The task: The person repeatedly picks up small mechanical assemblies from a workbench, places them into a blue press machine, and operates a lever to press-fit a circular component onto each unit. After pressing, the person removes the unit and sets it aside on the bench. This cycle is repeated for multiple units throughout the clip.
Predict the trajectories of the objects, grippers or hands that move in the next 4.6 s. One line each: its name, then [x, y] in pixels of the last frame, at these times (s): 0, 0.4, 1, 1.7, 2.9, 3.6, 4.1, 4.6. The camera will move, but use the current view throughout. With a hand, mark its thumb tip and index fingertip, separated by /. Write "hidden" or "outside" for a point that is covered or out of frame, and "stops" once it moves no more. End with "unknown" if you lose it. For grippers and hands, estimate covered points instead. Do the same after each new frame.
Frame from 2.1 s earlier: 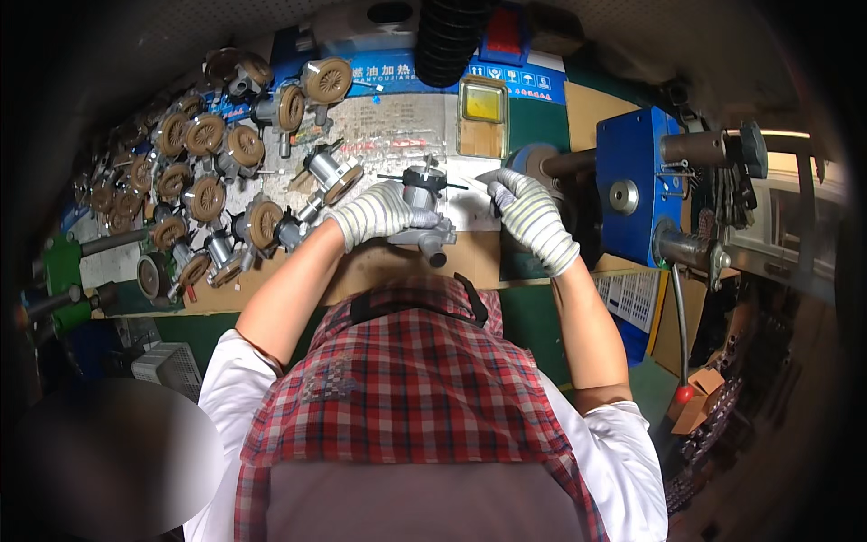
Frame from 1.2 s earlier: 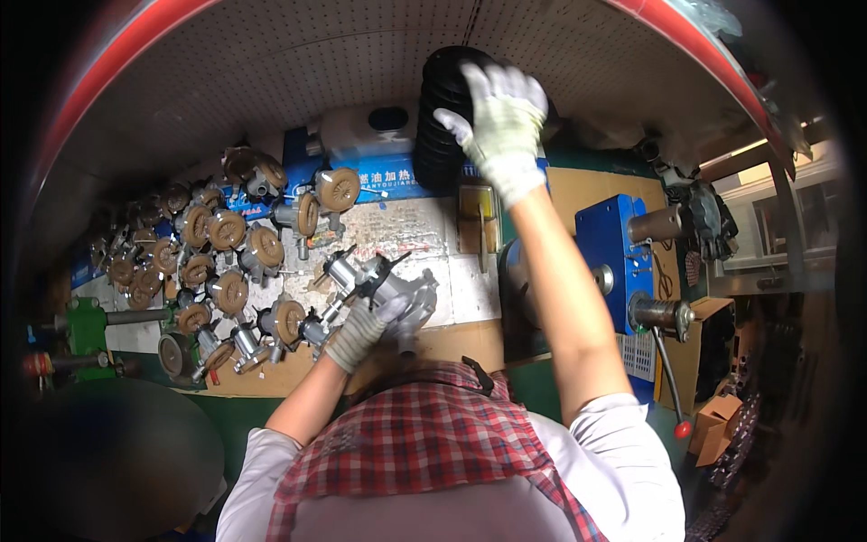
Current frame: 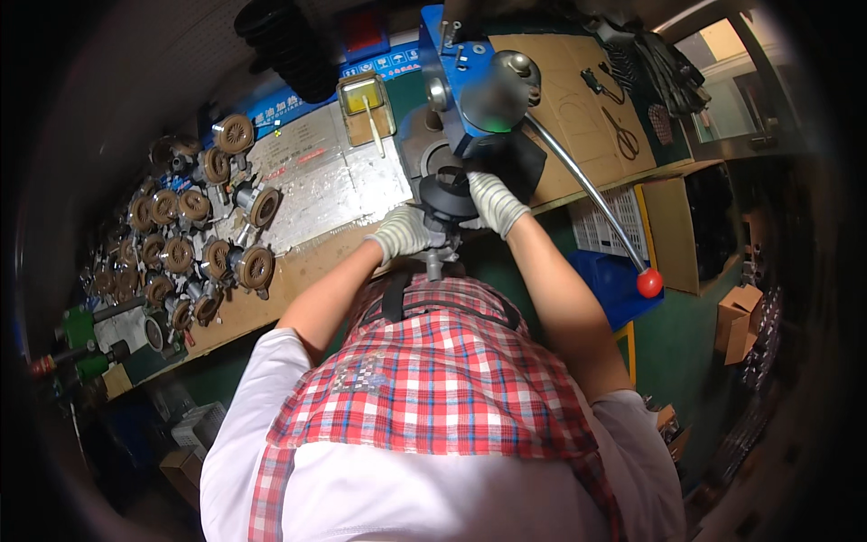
metal blower motor assembly with brown impeller: [439, 237] [456, 182] [455, 182] [455, 170] [455, 176] [452, 183] [456, 198] [345, 191]
black plastic fan wheel: [448, 194] [455, 157] [457, 157] [459, 142] [455, 148] [452, 162] [459, 175] [369, 235]
steel press lever with red knob: [593, 196] [593, 196] [593, 196] [593, 196] [541, 185] [508, 157] [590, 191] [591, 192]
left hand: [442, 238]/[429, 226] [472, 159]/[459, 138] [462, 167]/[447, 144] [470, 168]/[440, 122] [466, 166]/[439, 125] [436, 165]/[412, 154] [444, 169]/[431, 165] [321, 241]/[326, 218]
right hand: [460, 155]/[454, 162] [469, 152]/[480, 124] [488, 148]/[493, 139] [479, 125]/[489, 112] [536, 212]/[544, 223] [507, 186]/[511, 189] [612, 224]/[564, 219] [366, 258]/[378, 205]

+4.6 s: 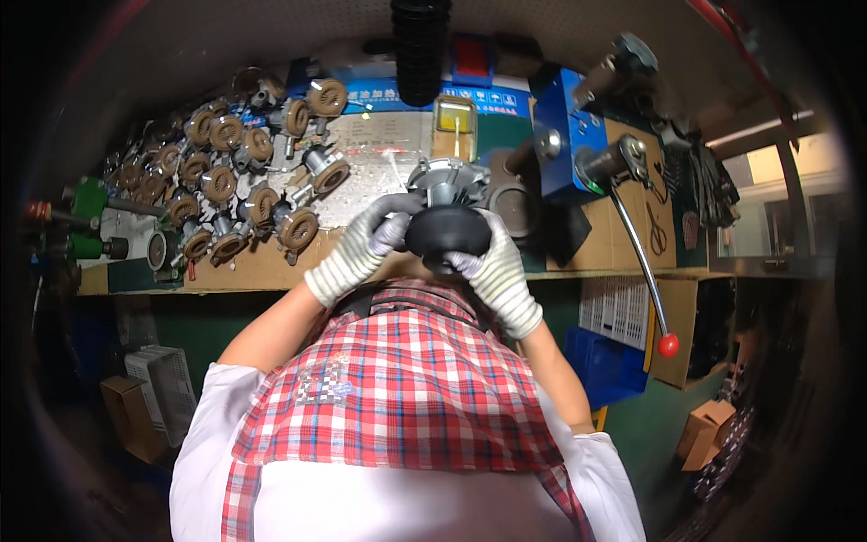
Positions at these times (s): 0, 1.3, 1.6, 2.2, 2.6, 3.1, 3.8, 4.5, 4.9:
metal blower motor assembly with brown impeller: [446, 187] [438, 197] [446, 200] [426, 197] [399, 233] [392, 234] [404, 185] [429, 201] [466, 219]
black plastic fan wheel: [447, 236] [449, 255] [455, 258] hidden hidden hidden [404, 224] [456, 253] [475, 279]
left hand: [409, 221]/[412, 205] [457, 221]/[451, 199] [462, 229]/[457, 205] [423, 230]/[428, 205] [357, 211]/[357, 201] [379, 196]/[376, 203] [362, 185]/[383, 178] [440, 234]/[447, 213] [475, 256]/[475, 240]
right hand: [444, 252]/[466, 212] [487, 256]/[521, 225] [515, 254]/[538, 230] [495, 218]/[480, 208] [406, 184]/[410, 205] [429, 205]/[416, 232] [449, 164]/[424, 169] [488, 276]/[495, 247] [495, 303]/[513, 249]

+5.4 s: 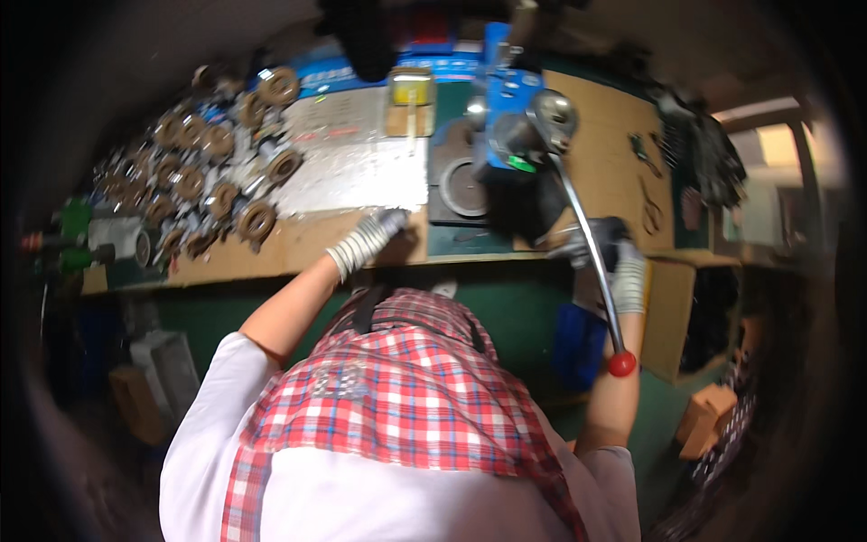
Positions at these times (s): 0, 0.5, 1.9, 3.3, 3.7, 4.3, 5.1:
metal blower motor assembly with brown impeller: [572, 245] [608, 200] stops
metal blower motor assembly with brown impeller: [253, 220] [259, 218] [347, 214] [259, 166] [277, 154] [391, 236] [473, 202]
black plastic fan wheel: [606, 241] [630, 202] stops
black plastic fan wheel: hidden hidden hidden outside [284, 71] [411, 208] [474, 179]
thin white oil brush: [412, 119] [412, 119] [368, 171] [405, 129] stops
left hand: [393, 222]/[393, 219] [261, 233]/[241, 222] [360, 217]/[359, 216] [265, 173]/[280, 161] [300, 162]/[286, 126] [402, 233]/[397, 209] [485, 176]/[483, 157]
right hand: [616, 235]/[610, 235] [606, 233]/[595, 237] [389, 188]/[383, 167] [325, 10]/outside [302, 23]/[304, 31] [432, 171]/[435, 175] [483, 183]/[502, 156]

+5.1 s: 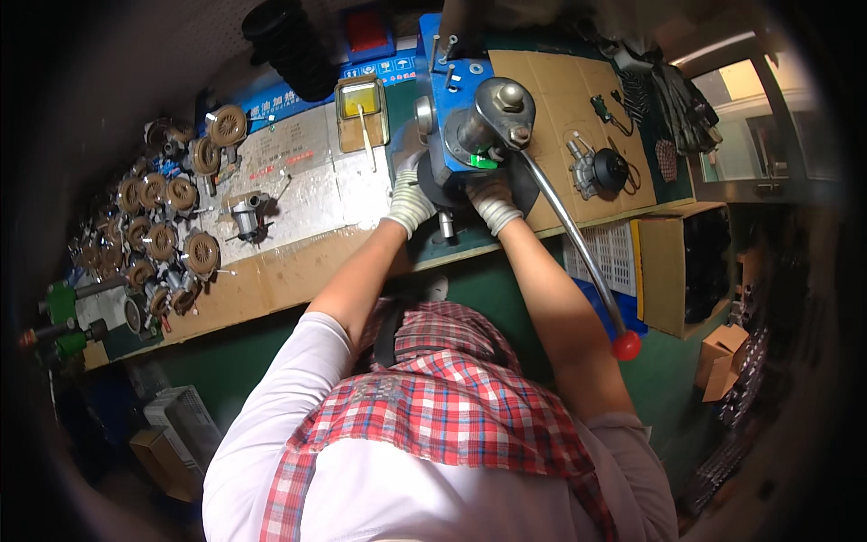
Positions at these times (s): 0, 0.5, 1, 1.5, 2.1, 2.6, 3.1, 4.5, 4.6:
metal blower motor assembly with brown impeller: [447, 201] [448, 192] [441, 195] [440, 192] [437, 201] [436, 196] [385, 267] [416, 240] [449, 242]
black plastic fan wheel: [444, 176] [454, 164] [447, 168] [447, 166] [440, 175] [443, 174] [382, 236] [420, 284] [470, 268]
steel press lever with red knob: [580, 241] [580, 241] [551, 221] [525, 206] [499, 188] [534, 215] [578, 245] stops
left hand: [454, 172]/[450, 152] [461, 191]/[441, 137] [459, 182]/[440, 141] [460, 184]/[438, 140] [421, 181]/[398, 160] [426, 151]/[418, 154] [375, 237]/[348, 221] [399, 231]/[424, 246] [403, 236]/[439, 267]
right hand: [455, 179]/[469, 147] [456, 159]/[466, 149] [563, 278]/[571, 264] [524, 242]/[529, 245] [495, 209]/[504, 209] [549, 273]/[539, 258] [406, 246]/[410, 225] [442, 284]/[435, 251] [481, 268]/[494, 241]

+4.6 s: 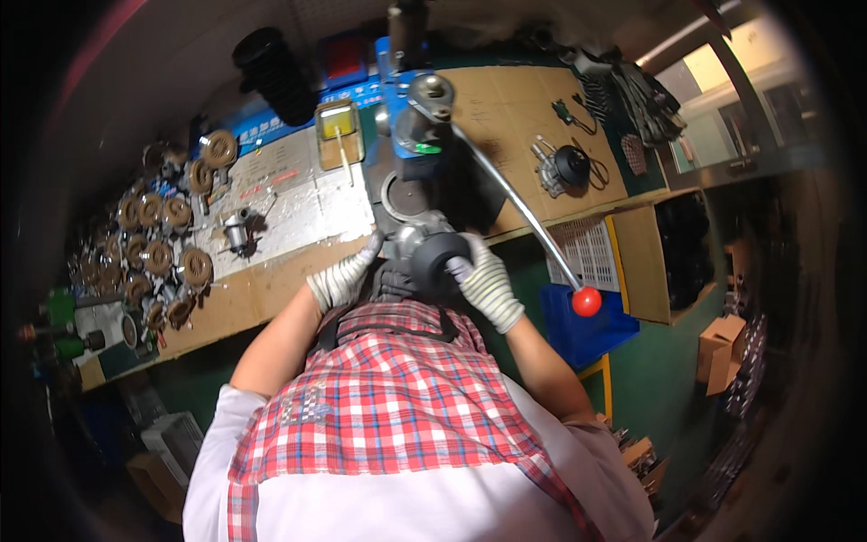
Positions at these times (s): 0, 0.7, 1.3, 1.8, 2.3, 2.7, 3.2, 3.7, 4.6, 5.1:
metal blower motor assembly with brown impeller: [419, 240] [538, 167] hidden hidden hidden hidden hidden hidden hidden hidden
metal blower motor assembly with brown impeller: [241, 230] [246, 223] [241, 231] [246, 232] [247, 236] [255, 229] [262, 212] [259, 214] [270, 237] [272, 246]
black plastic fan wheel: [440, 263] [557, 156] hidden hidden hidden hidden hidden hidden hidden hidden
thin white oil brush: [343, 156] [343, 156] [343, 156] [350, 144] [350, 168] [331, 195] [276, 183] [265, 163] [342, 141] [341, 154]
left hand: [373, 232]/[412, 265] [264, 233]/[237, 229] [254, 236]/[232, 238] [249, 240]/[251, 233] [228, 249]/[222, 236] [240, 224]/[243, 205] [244, 215]/[249, 211] [243, 220]/[250, 219] [271, 250]/[275, 243] [262, 264]/[252, 253]
right hand: [449, 261]/[460, 236] [574, 162]/[574, 167] [365, 220]/[371, 214] [354, 154]/[366, 156] [354, 169]/[367, 173] [335, 182]/[345, 186] [295, 198]/[296, 180] [296, 182]/[292, 169] [350, 149]/[365, 149] [257, 74]/[261, 47]

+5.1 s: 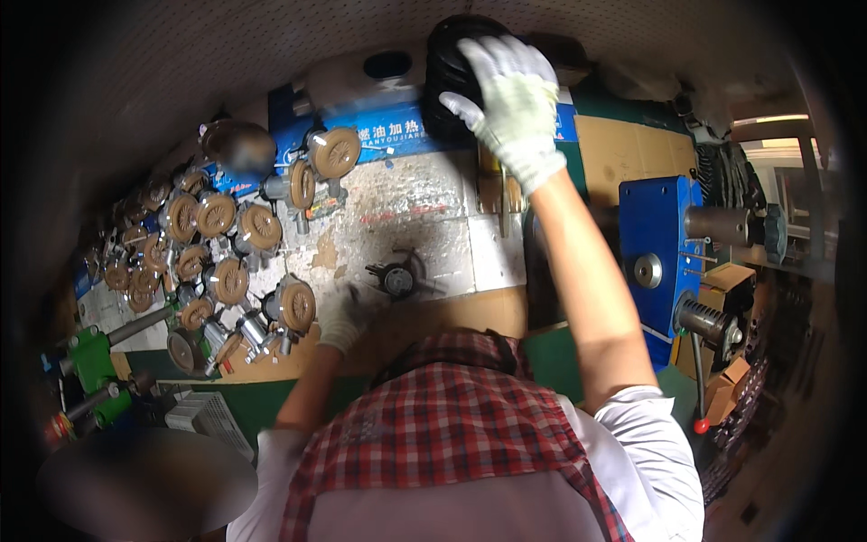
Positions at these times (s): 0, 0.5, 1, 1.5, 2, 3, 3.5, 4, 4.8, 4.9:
metal blower motor assembly with brown impeller: [396, 280] [424, 265] [507, 350] [549, 361] [556, 356] [570, 281] [563, 266] [586, 281] stops
black plastic fan wheel: [470, 49] [527, 212] [530, 338] [579, 349] [591, 347] [573, 260] [567, 242] [592, 254] stops
steel press lever with red knob: [699, 377] [699, 377] [699, 377] [699, 377] [699, 377] [699, 377] [699, 377] [699, 377] [647, 306] [644, 301]
left hand: [385, 304]/[365, 284] [436, 264]/[430, 245] [522, 345]/[521, 300] [564, 352]/[564, 316] [568, 350]/[567, 310] [574, 233]/[595, 240] [556, 282]/[560, 224] [592, 276]/[586, 231] stops
right hand: [459, 85]/[477, 45] [574, 199]/[560, 168] [558, 322]/[548, 291] [604, 335]/[592, 309] [612, 331]/[599, 309] [583, 251]/[599, 229] [586, 244]/[586, 244] [689, 285]/[658, 276] [633, 326]/[634, 322] [630, 321]/[629, 318]

